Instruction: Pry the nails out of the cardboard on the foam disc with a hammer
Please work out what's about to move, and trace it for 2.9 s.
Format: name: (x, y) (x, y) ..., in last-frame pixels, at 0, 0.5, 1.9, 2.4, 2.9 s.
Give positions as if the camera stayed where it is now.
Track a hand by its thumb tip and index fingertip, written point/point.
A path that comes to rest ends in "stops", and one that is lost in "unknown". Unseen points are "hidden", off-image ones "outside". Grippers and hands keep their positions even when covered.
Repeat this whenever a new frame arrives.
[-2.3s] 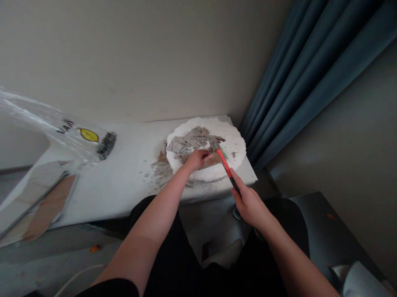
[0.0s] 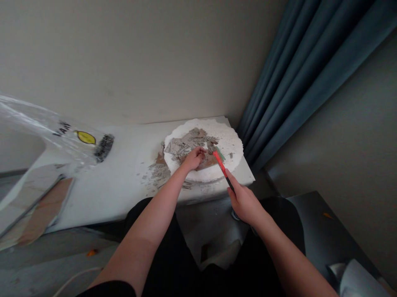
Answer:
red and black claw hammer: (224, 171) (221, 173) (223, 173) (226, 157) (229, 145)
left hand: (202, 156)/(206, 153) (203, 155)/(206, 154) (202, 154)/(205, 152) (204, 162)/(209, 163) (192, 157)/(197, 155)

